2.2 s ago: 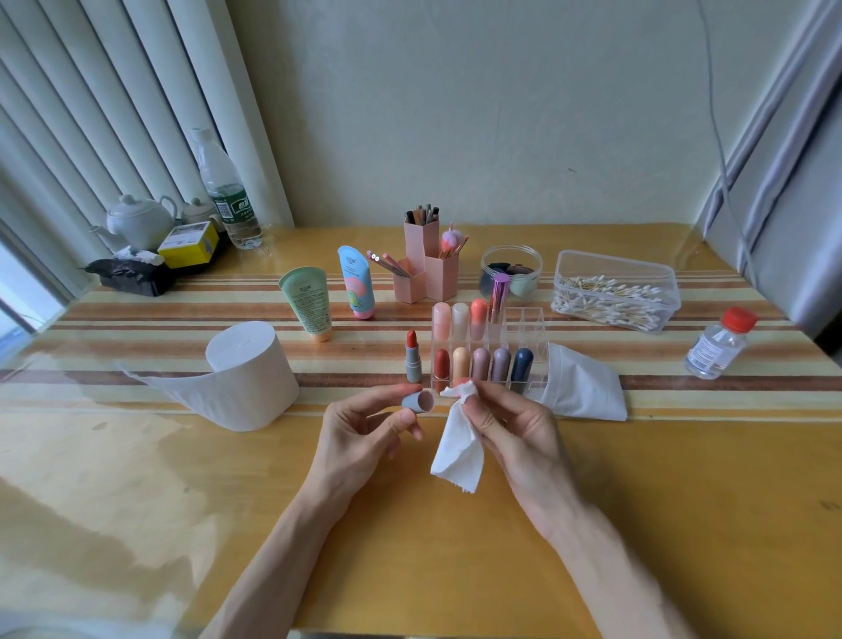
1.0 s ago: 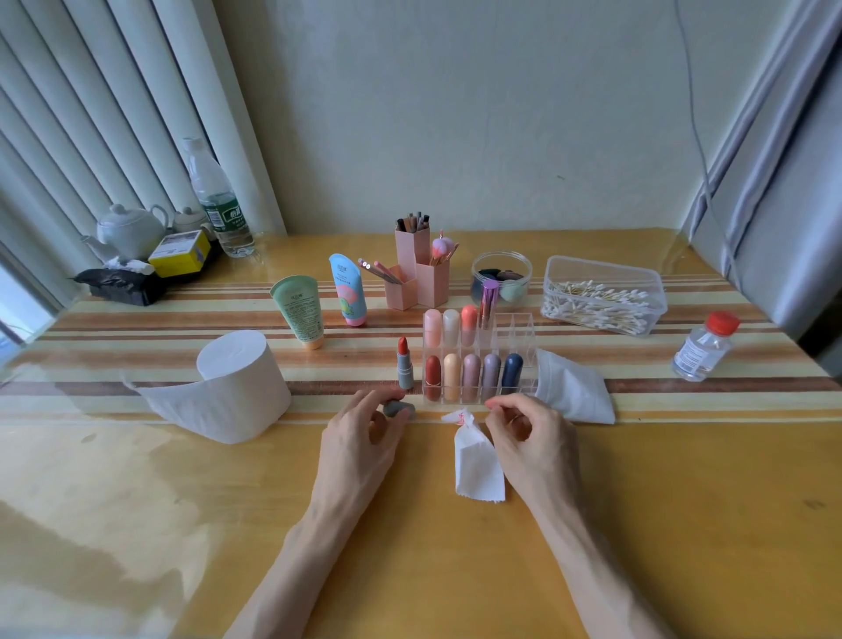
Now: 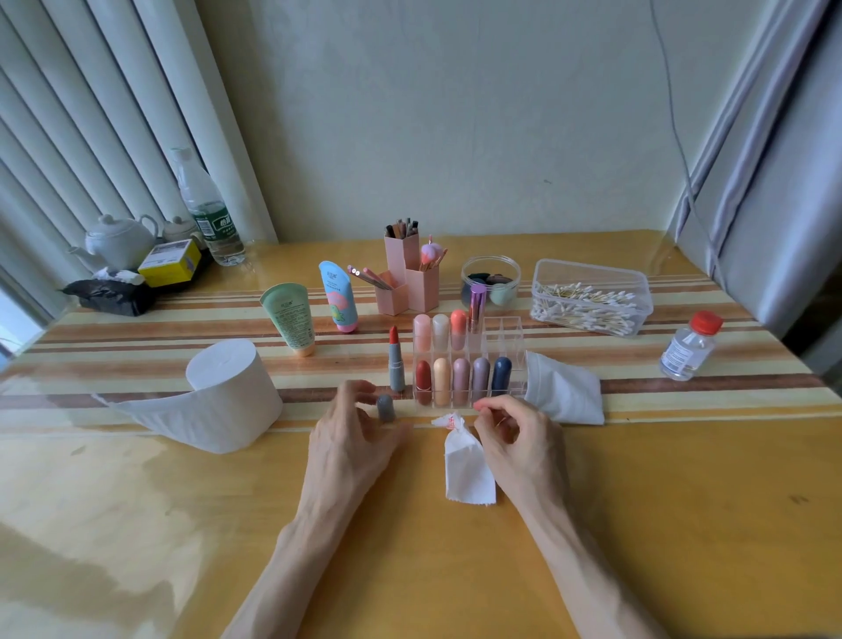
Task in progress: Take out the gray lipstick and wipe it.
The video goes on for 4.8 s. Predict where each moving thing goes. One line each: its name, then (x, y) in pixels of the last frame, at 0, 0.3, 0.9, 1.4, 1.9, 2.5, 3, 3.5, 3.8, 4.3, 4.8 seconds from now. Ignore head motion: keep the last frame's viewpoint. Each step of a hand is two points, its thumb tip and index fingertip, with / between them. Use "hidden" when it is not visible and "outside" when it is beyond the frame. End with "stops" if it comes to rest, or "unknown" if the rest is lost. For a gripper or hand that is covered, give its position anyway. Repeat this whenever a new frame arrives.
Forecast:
gray lipstick with red tip: (395, 361) (398, 350) (384, 345) (391, 362) stops
left hand: (406, 420)/(372, 392) (388, 354)/(380, 377) (397, 358)/(388, 365) (396, 377)/(389, 370) (398, 382)/(394, 369) (398, 384)/(392, 367) (398, 381)/(394, 366) (399, 379)/(395, 366) (387, 374)/(388, 364) (346, 376)/(358, 368) (424, 412)/(432, 411)
right hand: (482, 417)/(476, 412) (488, 418)/(483, 410) (486, 418)/(480, 413) (488, 416)/(480, 411) (486, 416)/(479, 413) (486, 417)/(479, 412) (486, 416)/(479, 413) (487, 415)/(480, 411) (487, 416)/(480, 412) (540, 392)/(535, 383) (690, 328)/(702, 315)

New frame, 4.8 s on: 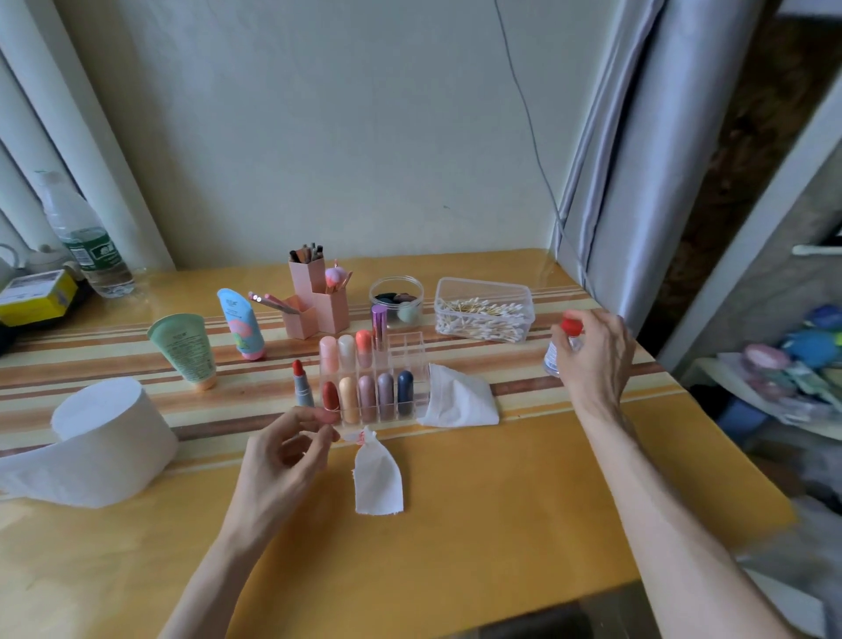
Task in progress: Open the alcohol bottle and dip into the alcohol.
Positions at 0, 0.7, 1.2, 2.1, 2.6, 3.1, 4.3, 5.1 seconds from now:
small clear alcohol bottle: (556, 356) (383, 434) (322, 451) (313, 461) (323, 458) stops
red bottle cap: (571, 325) (399, 393) (331, 416) (339, 419) (414, 452) stops
cotton swab: hidden hidden hidden hidden hidden hidden (461, 303) (369, 386)
left hand: (329, 431)/(336, 429) (394, 452)/(383, 405) (340, 457)/(328, 411) (326, 475)/(314, 428) (333, 474)/(318, 427) (337, 475)/(323, 432) (338, 468)/(324, 433) (338, 476)/(321, 430)
right hand: (560, 331)/(568, 320) (398, 402)/(393, 376) (324, 427)/(349, 426) (341, 435)/(320, 417) (405, 473)/(410, 446) (494, 314)/(494, 313) (466, 308)/(466, 302) (363, 386)/(365, 383)

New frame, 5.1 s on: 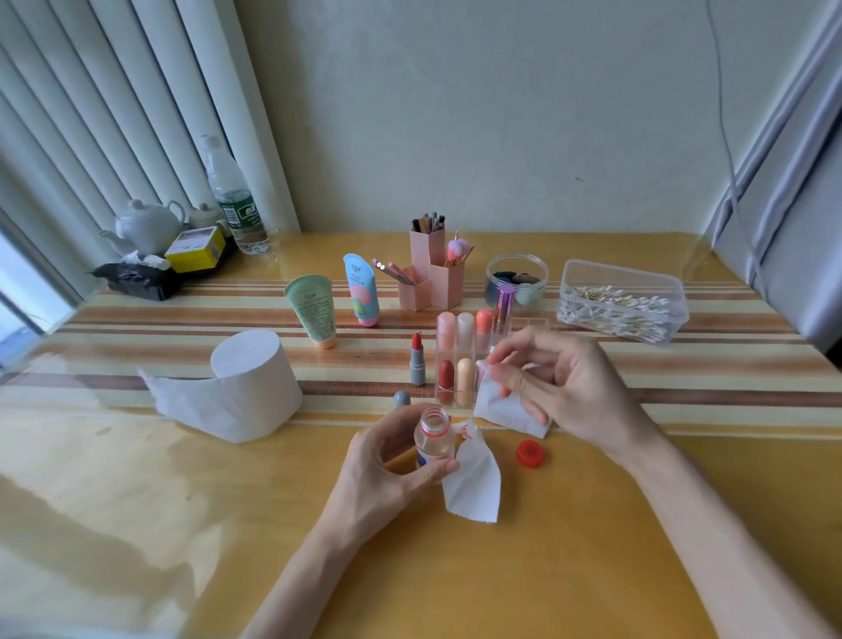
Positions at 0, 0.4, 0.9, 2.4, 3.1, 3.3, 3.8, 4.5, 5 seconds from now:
small clear alcohol bottle: (435, 441) (427, 437) (424, 430) (415, 436) stops
cotton swab: (501, 374) (471, 404) (476, 379) (454, 419) (458, 416) (455, 421) (459, 420) (457, 421) (491, 390)
left hand: (455, 462)/(439, 411) (448, 454)/(434, 413) stops
right hand: (495, 373)/(496, 370) (471, 409)/(451, 399) (479, 383)/(467, 386) (467, 417)/(463, 416) (471, 403)/(473, 405) (467, 409)/(474, 418) (469, 406)/(476, 414) (466, 409)/(476, 424) (519, 374)/(525, 390)

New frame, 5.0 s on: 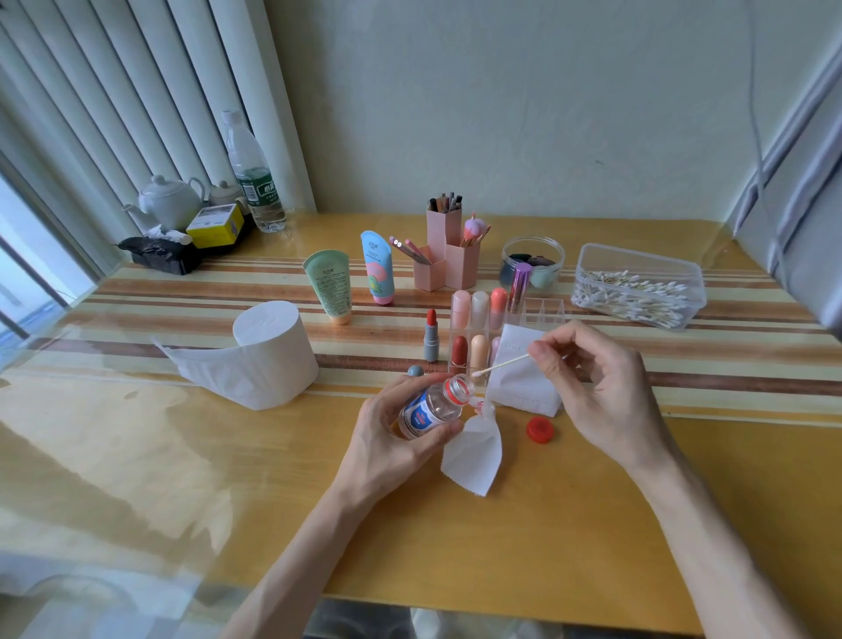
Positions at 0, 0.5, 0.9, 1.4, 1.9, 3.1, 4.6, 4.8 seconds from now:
red bottle cap: (539, 430) (539, 430) (539, 430) (539, 430) hidden (542, 424) (435, 385) (439, 387)
cotton swab: (505, 364) (493, 374) (499, 367) (492, 366) (465, 361) (378, 371) (417, 368) (419, 369)
left hand: (460, 420)/(450, 374) (460, 421)/(448, 374) (458, 421)/(443, 381) (464, 429)/(446, 383) (422, 382)/(413, 370) (386, 382)/(377, 387) (452, 416)/(435, 382) (453, 419)/(435, 386)
right hand: (533, 349)/(539, 364) (514, 366)/(515, 373) (529, 359)/(533, 367) (523, 369)/(514, 379) (495, 372)/(485, 374) (527, 435)/(537, 429) (426, 400)/(428, 362) (423, 400)/(439, 378)

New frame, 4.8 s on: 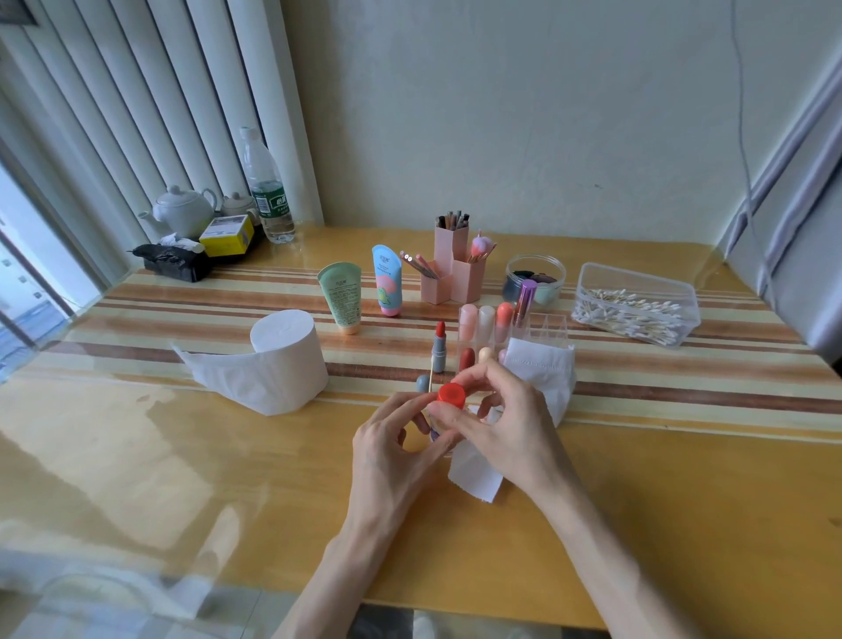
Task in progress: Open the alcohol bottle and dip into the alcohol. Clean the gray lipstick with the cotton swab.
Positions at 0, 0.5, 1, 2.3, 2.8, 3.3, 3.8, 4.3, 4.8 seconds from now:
small clear alcohol bottle: (441, 426) (442, 421) (437, 423) (501, 393) (696, 378) (748, 384) stops
red bottle cap: (451, 395) (449, 395) (446, 395) (526, 363) (741, 344) (773, 351) stops
cotton swab: (430, 378) (430, 377) (426, 377) (430, 394) (473, 391) (475, 392) (474, 392) (475, 393) (457, 390)
left hand: (463, 426)/(445, 395) (465, 428)/(444, 392) (455, 423)/(441, 408) (465, 451)/(444, 398) (488, 452)/(484, 403) (481, 438)/(486, 407) (482, 438)/(485, 408) (479, 430)/(485, 409) (452, 423)/(463, 402)
right hand: (435, 408)/(450, 387) (444, 405)/(439, 377) (428, 405)/(447, 388) (514, 375)/(521, 348) (721, 344)/(736, 332) (752, 343)/(766, 340) (741, 355)/(774, 339) (539, 380)/(533, 374) (470, 395)/(462, 396)

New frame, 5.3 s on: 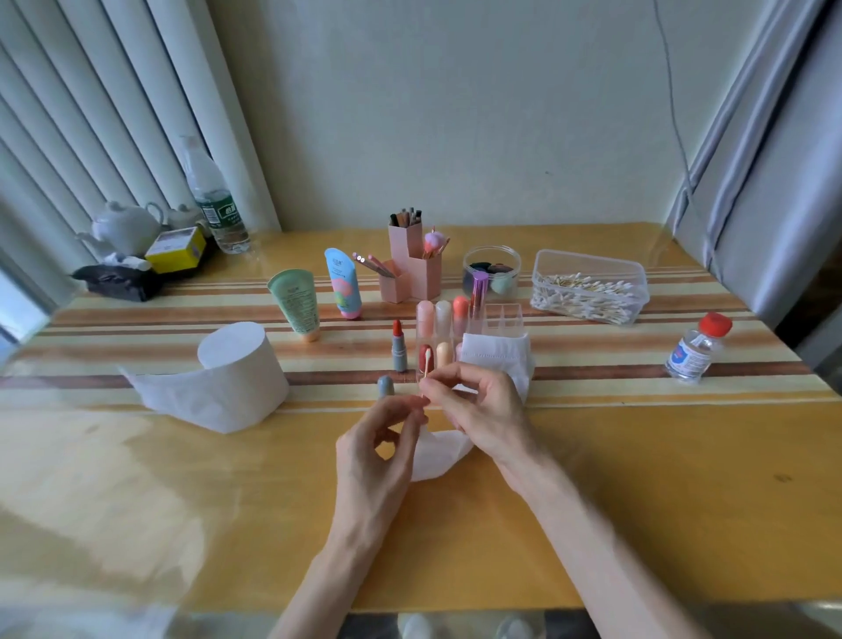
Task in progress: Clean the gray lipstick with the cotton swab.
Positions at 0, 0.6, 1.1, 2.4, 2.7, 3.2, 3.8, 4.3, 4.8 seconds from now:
gray lipstick with red tip: (399, 348) (399, 348) (398, 348) (403, 372) (404, 371) (403, 374) stops
cotton swab: (425, 375) (447, 363) (455, 364) (422, 375) (421, 377) stops
left hand: (413, 415)/(423, 402) (393, 358)/(379, 333) (408, 365)/(402, 355) (398, 385)/(420, 404) (409, 392)/(420, 403) (403, 390)/(412, 388) (401, 394)/(402, 384) (409, 395)/(420, 395) (413, 401)/(414, 392)
right hand: (428, 385)/(426, 388) (446, 369)/(447, 374) (453, 372)/(455, 377) (432, 376)/(424, 373) (428, 382)/(423, 375) (430, 384)/(424, 380) stops

